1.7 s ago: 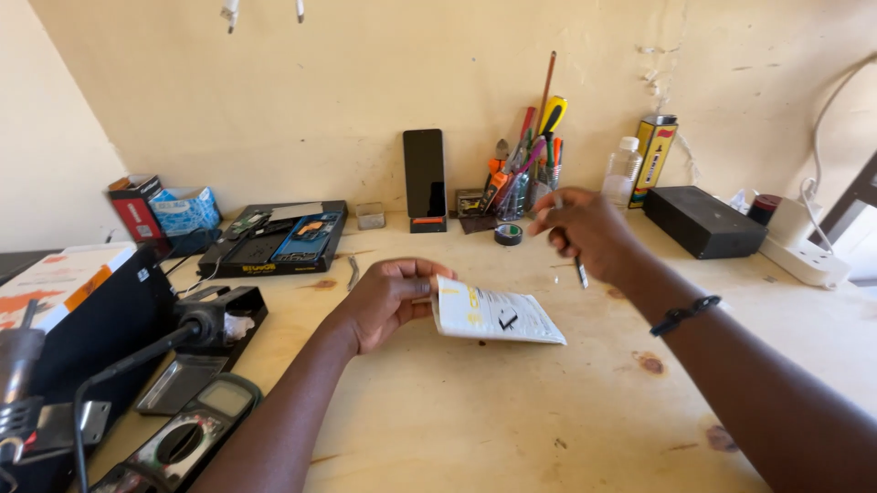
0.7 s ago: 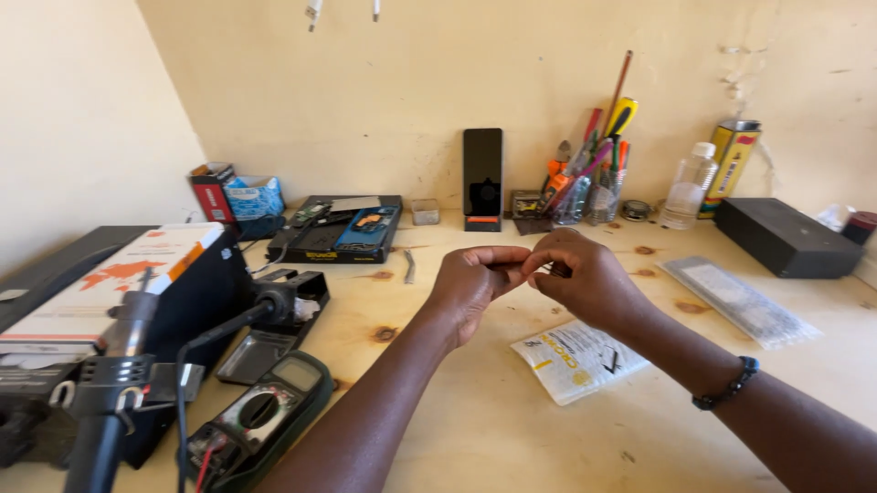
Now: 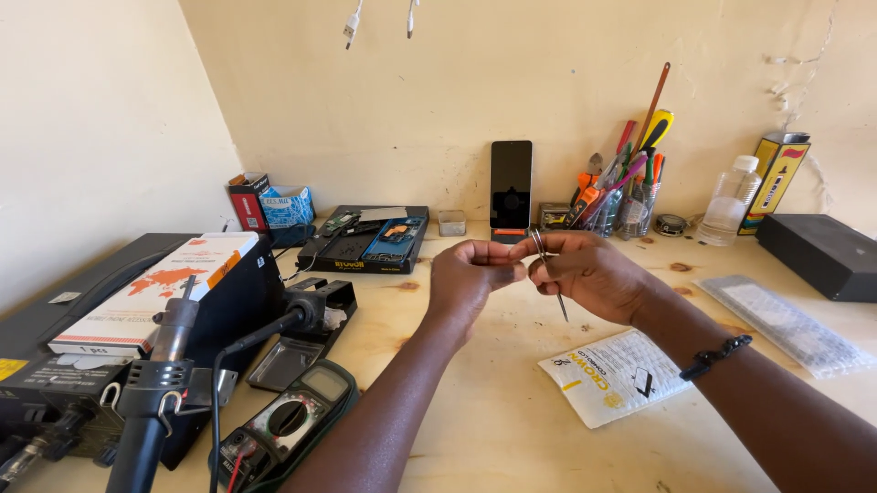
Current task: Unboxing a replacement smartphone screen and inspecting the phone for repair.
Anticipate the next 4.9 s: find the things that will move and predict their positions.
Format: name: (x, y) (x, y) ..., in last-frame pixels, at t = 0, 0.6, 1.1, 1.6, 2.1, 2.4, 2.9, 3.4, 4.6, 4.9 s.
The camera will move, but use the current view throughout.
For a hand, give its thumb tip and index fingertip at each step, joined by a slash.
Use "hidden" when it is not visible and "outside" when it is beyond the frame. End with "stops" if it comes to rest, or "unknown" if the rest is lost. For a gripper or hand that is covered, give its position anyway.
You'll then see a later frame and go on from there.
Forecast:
thin metal craft knife: (551, 275) (580, 284) (580, 281) (580, 278) (586, 295) (589, 304) (590, 278) (597, 306) (582, 266) (556, 252)
left hand: (520, 275)/(507, 250) (507, 263)/(513, 248) (521, 270)/(519, 250) (533, 283)/(522, 272) (532, 290)/(539, 267) (525, 280)/(520, 263) (551, 266)/(544, 247) (530, 278)/(516, 276) (435, 244)/(432, 256) (554, 296)/(546, 304)
right hand: (541, 278)/(518, 257) (536, 264)/(526, 254) (526, 267)/(514, 260) (540, 289)/(532, 279) (552, 276)/(545, 272) (536, 281)/(523, 274) (549, 254)/(549, 239) (542, 273)/(532, 269) (566, 257)/(547, 247) (539, 258)/(534, 265)

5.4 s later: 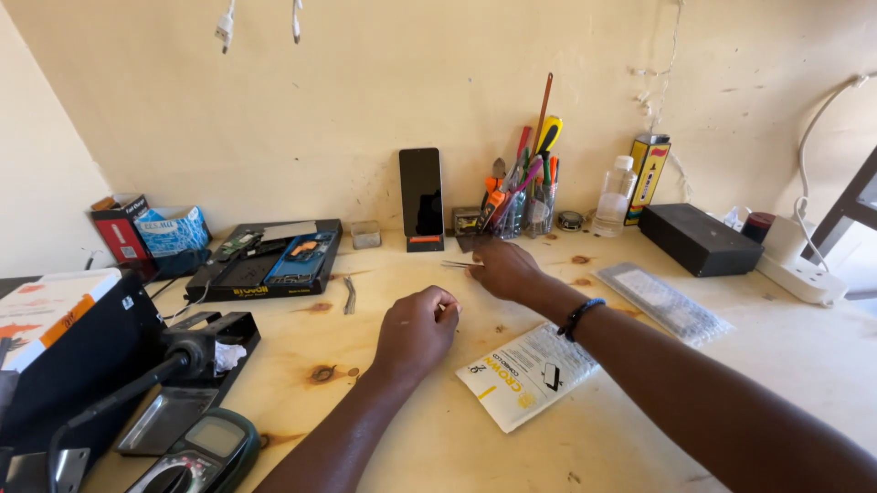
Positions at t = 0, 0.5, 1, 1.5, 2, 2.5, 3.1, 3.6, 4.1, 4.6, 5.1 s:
white padded sleeve with yellow print: (529, 374) (529, 374) (543, 368) (502, 328) (545, 268) (524, 291) (462, 291) (480, 291) (447, 279) (492, 331) (514, 361)
replacement phone screen: hidden hidden hidden hidden hidden hidden hidden (514, 287) (510, 264) (548, 232) (525, 262)
left hand: (453, 307)/(455, 309) (456, 311)/(457, 316) (424, 307)/(432, 303) (417, 272)/(422, 281) (438, 255)/(475, 272) (521, 329)/(516, 281) (446, 319)/(425, 263) (449, 307)/(445, 254) (431, 298)/(412, 243) (501, 356)/(440, 273) (532, 320)/(476, 221)
right hand: (468, 269)/(475, 264) (555, 410)/(493, 341) (518, 400)/(493, 331) (470, 347)/(459, 285) (512, 246)/(516, 226) (519, 257)/(518, 238) (505, 277)/(498, 276) (509, 279)/(497, 280) (544, 248)/(539, 248) (597, 210)/(601, 212) (560, 226)/(557, 228)

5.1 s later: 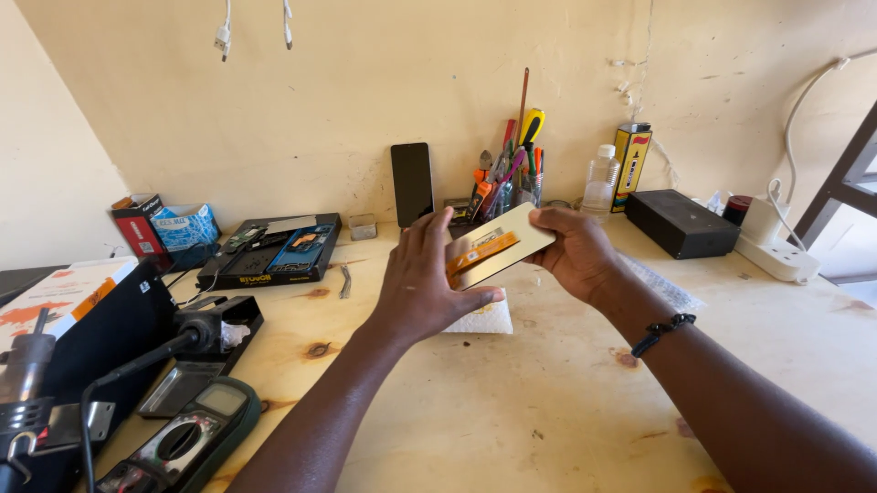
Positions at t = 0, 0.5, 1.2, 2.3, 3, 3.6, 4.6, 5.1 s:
white padded sleeve with yellow print: (473, 316) (473, 316) (473, 316) (473, 316) (441, 301) (372, 295) stops
replacement phone screen: (496, 246) (440, 258) (407, 239) (435, 307) (432, 290) (377, 275) stops
clear bubble wrap pouch: (660, 286) (660, 286) (660, 286) (660, 286) (660, 286) (589, 283) (468, 251) (469, 234)
smartphone with exposed battery: (659, 286) (659, 286) (659, 286) (659, 286) (659, 286) (589, 283) (469, 251) (468, 236)
left hand: (499, 298)/(450, 209) (460, 258)/(465, 242) (402, 235)/(444, 218) (398, 237)/(390, 240) (427, 317)/(410, 283) (442, 263)/(435, 255) (425, 252)/(432, 256) (429, 244)/(444, 254)
right hand: (531, 213)/(529, 215) (508, 208)/(495, 231) (443, 267)/(450, 256) (476, 324)/(468, 282) (507, 293)/(505, 258) (541, 286)/(572, 260) (533, 260)/(530, 253) (500, 272)/(501, 252)

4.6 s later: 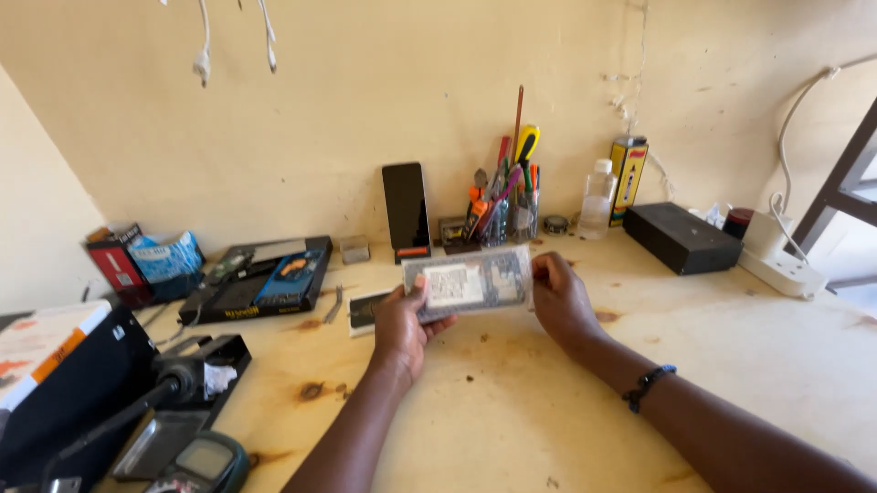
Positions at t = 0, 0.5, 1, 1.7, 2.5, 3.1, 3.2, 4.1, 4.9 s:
clear bubble wrap pouch: (467, 282) (472, 265) (474, 262) (478, 275) (488, 286) (489, 297) (488, 294) (483, 311) (477, 294)
smartphone with exposed battery: (469, 282) (471, 266) (474, 262) (477, 278) (491, 289) (489, 299) (489, 297) (488, 314) (479, 299)
left hand: (420, 278)/(428, 281) (424, 269)/(440, 278) (414, 260)/(434, 277) (420, 268)/(430, 274) (437, 275)/(442, 270) (464, 329)/(433, 244) (449, 323)/(435, 256) (416, 266)/(425, 270) (409, 261)/(416, 274)
right hand: (533, 282)/(529, 274) (500, 298)/(500, 276) (525, 276)/(525, 273) (595, 264)/(590, 262) (545, 291)/(536, 281) (536, 295)/(533, 291) (537, 292)/(533, 287) (536, 299)/(531, 289) (532, 288)/(526, 278)

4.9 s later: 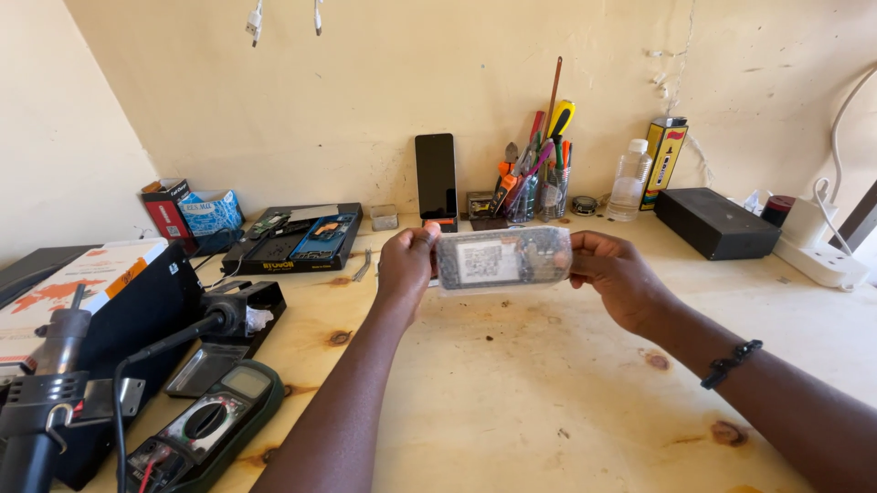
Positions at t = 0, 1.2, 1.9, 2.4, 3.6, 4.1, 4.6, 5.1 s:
clear bubble wrap pouch: (502, 259) (524, 234) (475, 258) (434, 247) (562, 388) (600, 331) stops
smartphone with exposed battery: (504, 259) (524, 236) (493, 261) (590, 196) (495, 248) (483, 247) (496, 251) (496, 250)
left hand: (437, 226)/(443, 240) (448, 250)/(454, 244) (411, 227)/(418, 228) (368, 231)/(375, 232) (506, 251)/(501, 234) (490, 248)/(485, 229) (499, 253)/(494, 235) (497, 253)/(494, 234)
right hand: (557, 259)/(551, 249) (579, 247)/(572, 237) (551, 265)/(547, 257) (653, 204)/(652, 191) (512, 280)/(531, 264) (569, 323)/(563, 300) (529, 287)/(524, 279) (529, 287)/(523, 282)

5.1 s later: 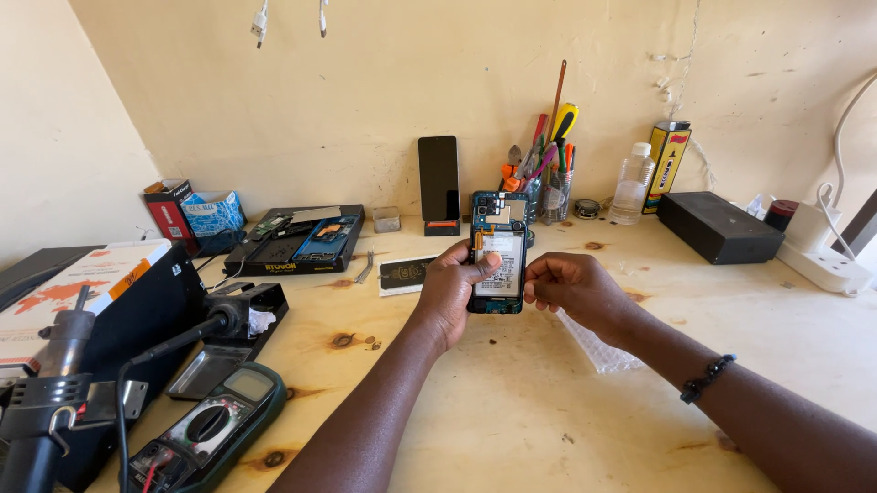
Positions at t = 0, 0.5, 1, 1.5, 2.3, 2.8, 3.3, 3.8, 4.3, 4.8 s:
replacement phone screen: (407, 274) (407, 274) (407, 274) (407, 274) (438, 275) (467, 253) (523, 268) (655, 191) (693, 178) (709, 163)
smartphone with exposed battery: (497, 252) (499, 246) (549, 234) (576, 270) (580, 311) (602, 316) (602, 316) (602, 316) (631, 319) (560, 278)
left hand: (498, 255)/(495, 237) (501, 253)/(498, 234) (491, 234)/(502, 244) (441, 240)/(440, 231) (441, 287)/(414, 258) (471, 272)/(439, 238) (517, 297)/(516, 236) (581, 279)/(546, 290) (598, 295)/(561, 284) (576, 281)/(546, 268)
right hand: (529, 290)/(523, 284) (517, 284)/(513, 259) (539, 278)/(562, 230) (572, 300)/(594, 282) (548, 295)/(566, 275) (533, 282)/(526, 229) (528, 298)/(517, 238) (625, 190)/(633, 204) (647, 171)/(669, 184) (672, 153)/(672, 174)

